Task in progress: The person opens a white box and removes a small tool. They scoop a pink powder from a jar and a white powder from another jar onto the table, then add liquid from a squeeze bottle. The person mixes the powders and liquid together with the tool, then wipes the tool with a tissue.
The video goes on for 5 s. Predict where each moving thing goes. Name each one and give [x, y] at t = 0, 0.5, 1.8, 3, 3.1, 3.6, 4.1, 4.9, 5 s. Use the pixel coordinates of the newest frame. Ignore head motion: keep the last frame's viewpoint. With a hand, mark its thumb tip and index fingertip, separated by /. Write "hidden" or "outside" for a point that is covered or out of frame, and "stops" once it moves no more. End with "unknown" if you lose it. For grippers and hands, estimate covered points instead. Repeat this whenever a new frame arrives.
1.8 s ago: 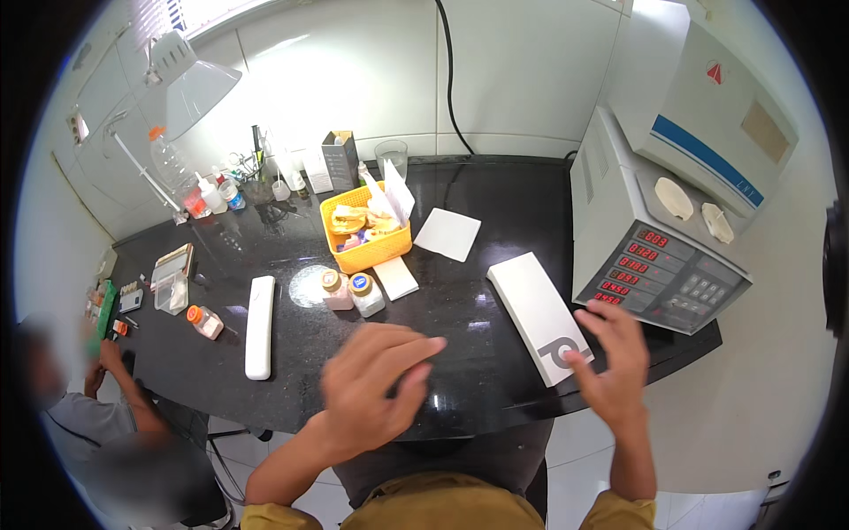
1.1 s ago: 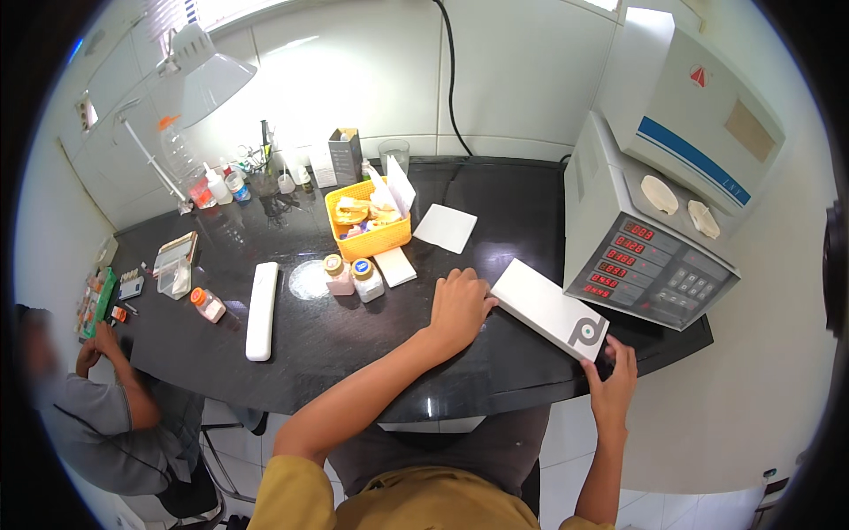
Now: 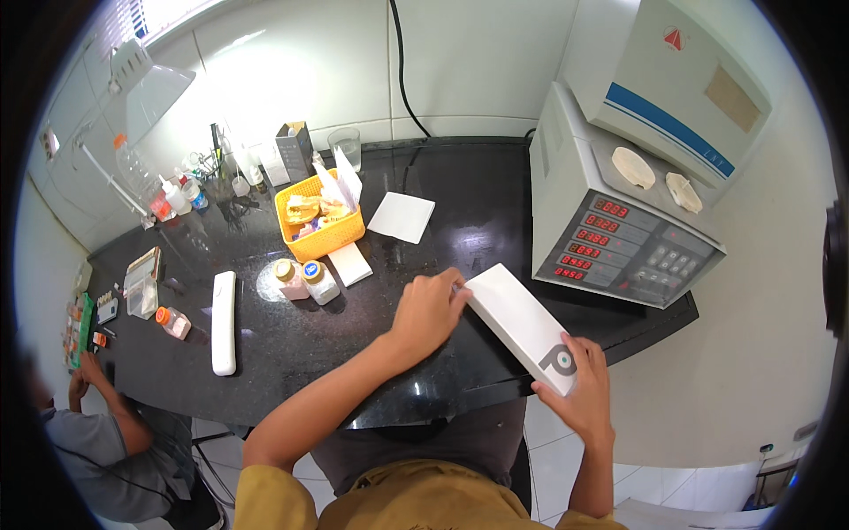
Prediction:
white hinged box: [523, 327] [488, 339] [526, 316] [523, 294] [525, 292] [526, 297] [517, 291] [507, 289] [496, 292]
thin black brush: hidden hidden hidden [502, 303] [506, 299] [535, 356] [521, 342] [544, 325] [525, 333]
left hand: [469, 294]/[460, 283] [496, 325]/[500, 291] [453, 297]/[452, 304] [475, 345]/[482, 266] [475, 347]/[484, 266] [472, 354]/[482, 272] [477, 345]/[483, 268] [467, 333]/[468, 277] [485, 363]/[476, 313]
right hand: [539, 389]/[568, 335] [558, 364]/[584, 331] [603, 346]/[598, 360] [520, 312]/[518, 303] [535, 311]/[526, 299] [541, 356]/[536, 334] [528, 348]/[525, 336] [529, 334]/[534, 327] [506, 339]/[511, 332]

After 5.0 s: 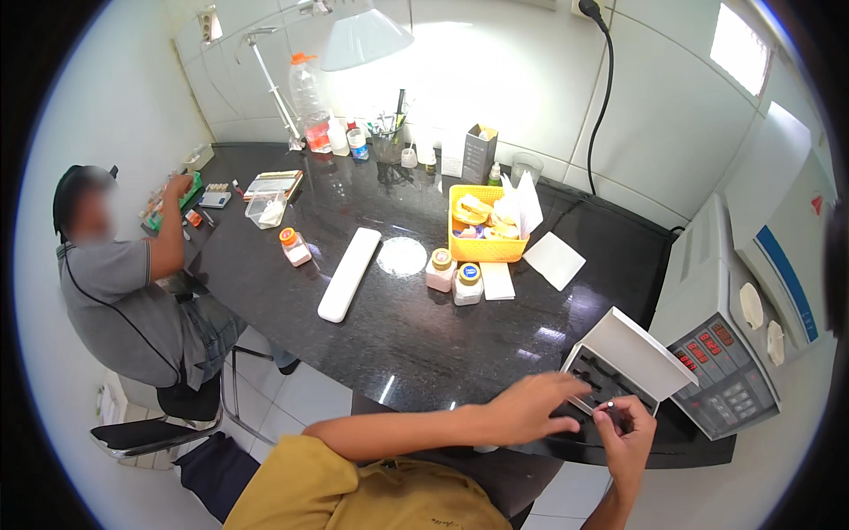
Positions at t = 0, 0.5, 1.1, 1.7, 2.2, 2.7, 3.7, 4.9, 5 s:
thin black brush: [614, 416] [565, 389] [550, 394] [641, 290] [553, 144] [550, 144] [539, 333] [583, 377] [582, 366]
left hand: [570, 427]/[584, 381] [541, 370]/[547, 366] [525, 365]/[532, 360] [445, 347]/[465, 345] [418, 374]/[424, 364] [417, 374]/[424, 363] [503, 352]/[492, 309] [500, 345]/[506, 317] [477, 346]/[485, 323]
right hand: [597, 414]/[604, 410] [575, 400]/[578, 380] [560, 419]/[569, 399] [628, 272]/[618, 277] [546, 137]/[556, 144] [544, 135]/[553, 143] [527, 324]/[529, 314] [595, 375]/[584, 367] [577, 362]/[575, 354]

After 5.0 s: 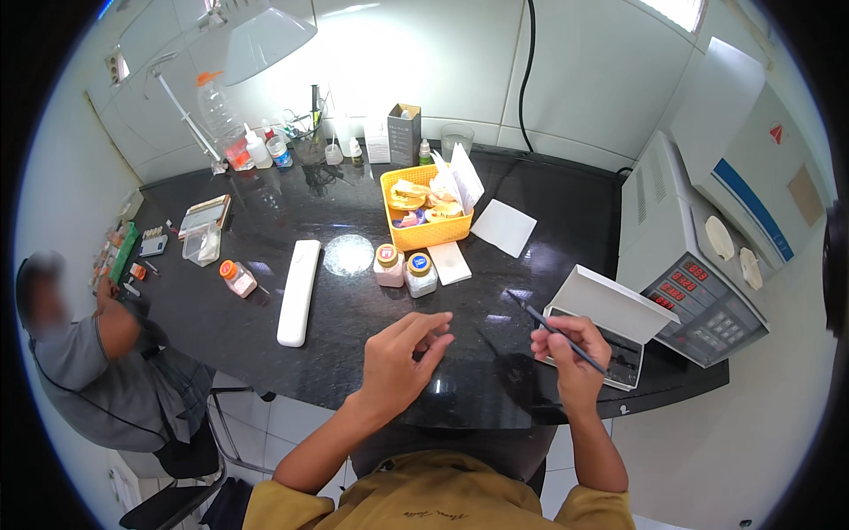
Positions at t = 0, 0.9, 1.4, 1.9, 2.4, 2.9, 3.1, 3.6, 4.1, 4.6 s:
thin black brush: [558, 334] [500, 286] [495, 278] [497, 286] stops
pink-purple spatula: hidden hidden hidden hidden hidden [288, 160] [414, 346] [443, 439] [535, 376] [477, 380]
pink powder jar with gold lid and red label: [389, 265] [389, 265] [389, 265] [389, 265] [389, 265] [389, 265] [389, 265] [389, 265] [383, 263] [415, 355]
left hand: [446, 339]/[448, 315] [396, 280]/[380, 236] [328, 231]/[325, 195] [274, 122]/[277, 117] [276, 107]/[273, 108] [231, 166]/[240, 175] [336, 326]/[346, 334] [420, 455]/[412, 445] [398, 285]/[370, 246] [415, 380]/[414, 334]
right hand: [552, 333]/[549, 324] [509, 300]/[496, 278] [515, 327]/[505, 307] [491, 382]/[492, 389] [494, 380]/[494, 386] [454, 372]/[444, 347] [401, 365]/[391, 314] [472, 447]/[463, 437] [522, 383]/[526, 367] [459, 392]/[466, 348]

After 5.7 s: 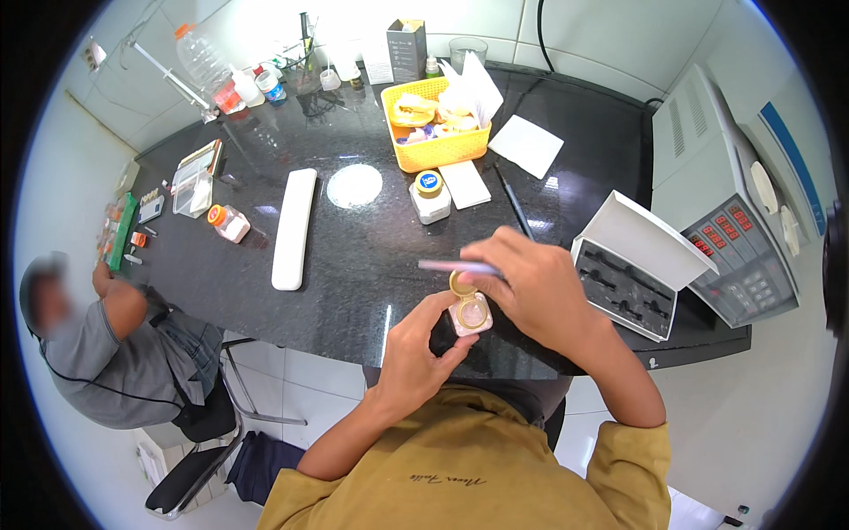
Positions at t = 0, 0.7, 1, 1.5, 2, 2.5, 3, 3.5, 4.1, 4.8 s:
pink-purple spatula: [464, 266] [516, 316] [499, 318] [527, 312] [530, 309] [515, 318] [513, 315] [506, 312] [522, 316] [525, 328]
pink powder jar with gold lid and red label: [470, 313] [464, 319] [461, 320] [459, 318] [416, 302] [386, 306] [388, 300] [381, 285] [385, 275] [385, 275]
left hand: [475, 336]/[460, 297] [464, 339]/[452, 294] [467, 341]/[437, 283] [463, 340]/[435, 282] [418, 329]/[398, 268] [403, 321]/[390, 264] [368, 306]/[388, 259] [389, 306]/[371, 263] [391, 289]/[328, 233] [253, 82]/[251, 92]
right hand: [474, 284]/[473, 257] [532, 327]/[529, 319] [512, 326]/[514, 315] [530, 322]/[530, 307] [542, 315]/[545, 302] [521, 323]/[523, 312] [521, 320]/[523, 310] [524, 319]/[523, 312] [533, 324]/[536, 316] [526, 329]/[532, 324]

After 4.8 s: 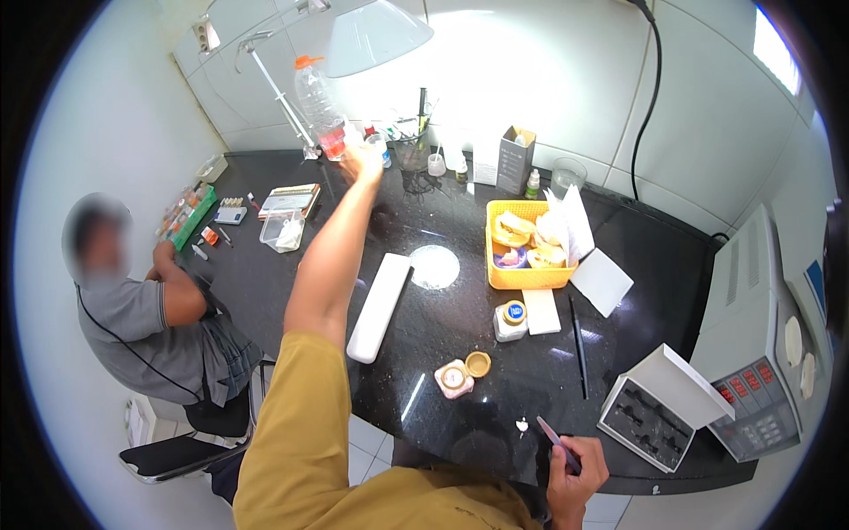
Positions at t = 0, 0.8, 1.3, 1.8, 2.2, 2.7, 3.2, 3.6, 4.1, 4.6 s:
pink-purple spatula: [557, 444] [566, 450] [580, 446] [542, 439] [564, 439] [568, 440] [564, 441] [551, 436] [537, 440] [536, 441]
white squeeze bottle: [354, 140] [340, 135] [253, 198] [432, 453] [449, 448] [457, 446] [457, 445] [452, 447] stops
left hand: [365, 140]/[361, 148] [349, 125]/[329, 128] [252, 184]/[260, 164] [429, 467]/[447, 427] [447, 466]/[465, 421] [458, 470]/[470, 422] [459, 470]/[467, 420] [454, 468]/[459, 422] stops
right hand: [557, 446]/[563, 442] [564, 452]/[573, 445] [576, 455]/[585, 449] [552, 451]/[554, 437] [569, 449]/[574, 437] [575, 450]/[579, 438] [571, 452]/[576, 440] [560, 451]/[561, 436] [547, 456]/[547, 440] [546, 458]/[547, 440]

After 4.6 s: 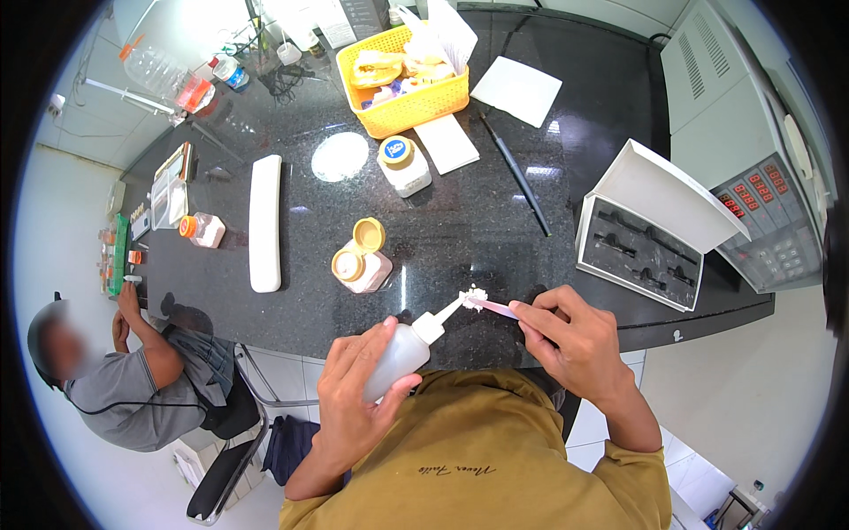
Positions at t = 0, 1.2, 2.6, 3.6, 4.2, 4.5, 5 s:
pink-purple spatula: [504, 310] [502, 306] [517, 309] [499, 330] [503, 309] [499, 319] [496, 323]
white squeeze bottle: [398, 356] [395, 357] [392, 360] [365, 358] [363, 363] [366, 363] [370, 364]
left hand: [421, 378]/[392, 319] [417, 379]/[388, 320] [416, 379]/[386, 323] [389, 389]/[342, 322] [389, 391]/[351, 327] [393, 392]/[356, 327] [396, 391]/[361, 329]
right hand: [526, 327]/[516, 306] [536, 318]/[518, 306] [546, 325]/[533, 306] [522, 358]/[510, 334] [533, 328]/[512, 309] [533, 339]/[514, 324] [526, 345]/[509, 326]

